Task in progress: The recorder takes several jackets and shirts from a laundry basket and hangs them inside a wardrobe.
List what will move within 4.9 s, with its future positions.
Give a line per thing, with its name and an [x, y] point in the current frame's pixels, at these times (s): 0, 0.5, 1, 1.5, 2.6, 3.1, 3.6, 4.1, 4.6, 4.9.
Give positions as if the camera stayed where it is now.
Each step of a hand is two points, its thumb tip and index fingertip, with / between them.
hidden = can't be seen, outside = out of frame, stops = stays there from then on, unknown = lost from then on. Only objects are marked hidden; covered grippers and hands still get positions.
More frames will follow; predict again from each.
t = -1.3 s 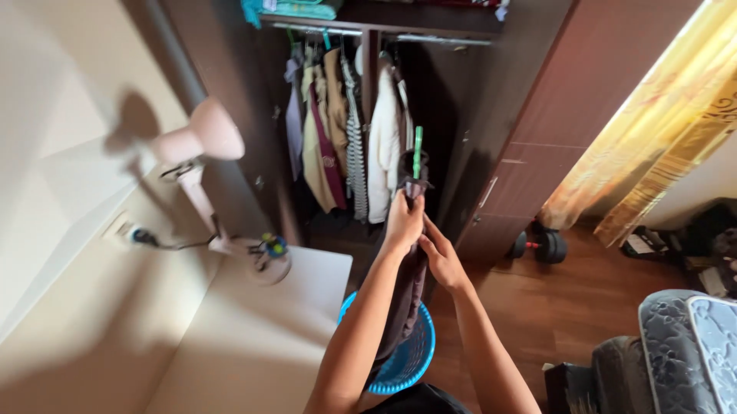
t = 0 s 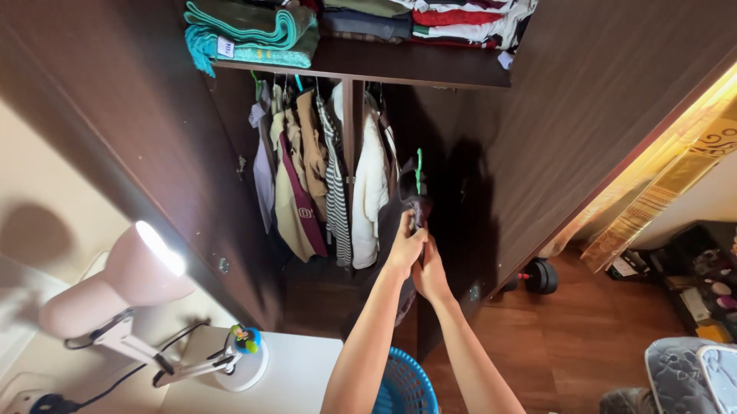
dark jacket on green hanger: [405, 239] [422, 225] [442, 182] [426, 168] [419, 166] [429, 163] [426, 203] [426, 203] hidden hidden
left hand: [426, 235]/[423, 213] [432, 200]/[432, 178] [455, 167]/[455, 148] [437, 125]/[431, 108] [420, 126]/[413, 113] [430, 162]/[419, 148] [370, 261]/[361, 247] outside outside outside
right hand: [414, 253]/[420, 226] [418, 215]/[430, 186] [443, 168]/[448, 156] [432, 119]/[430, 113] [421, 109]/[414, 111] [422, 171]/[435, 157] [429, 263]/[430, 251] [408, 333]/[391, 329] outside outside

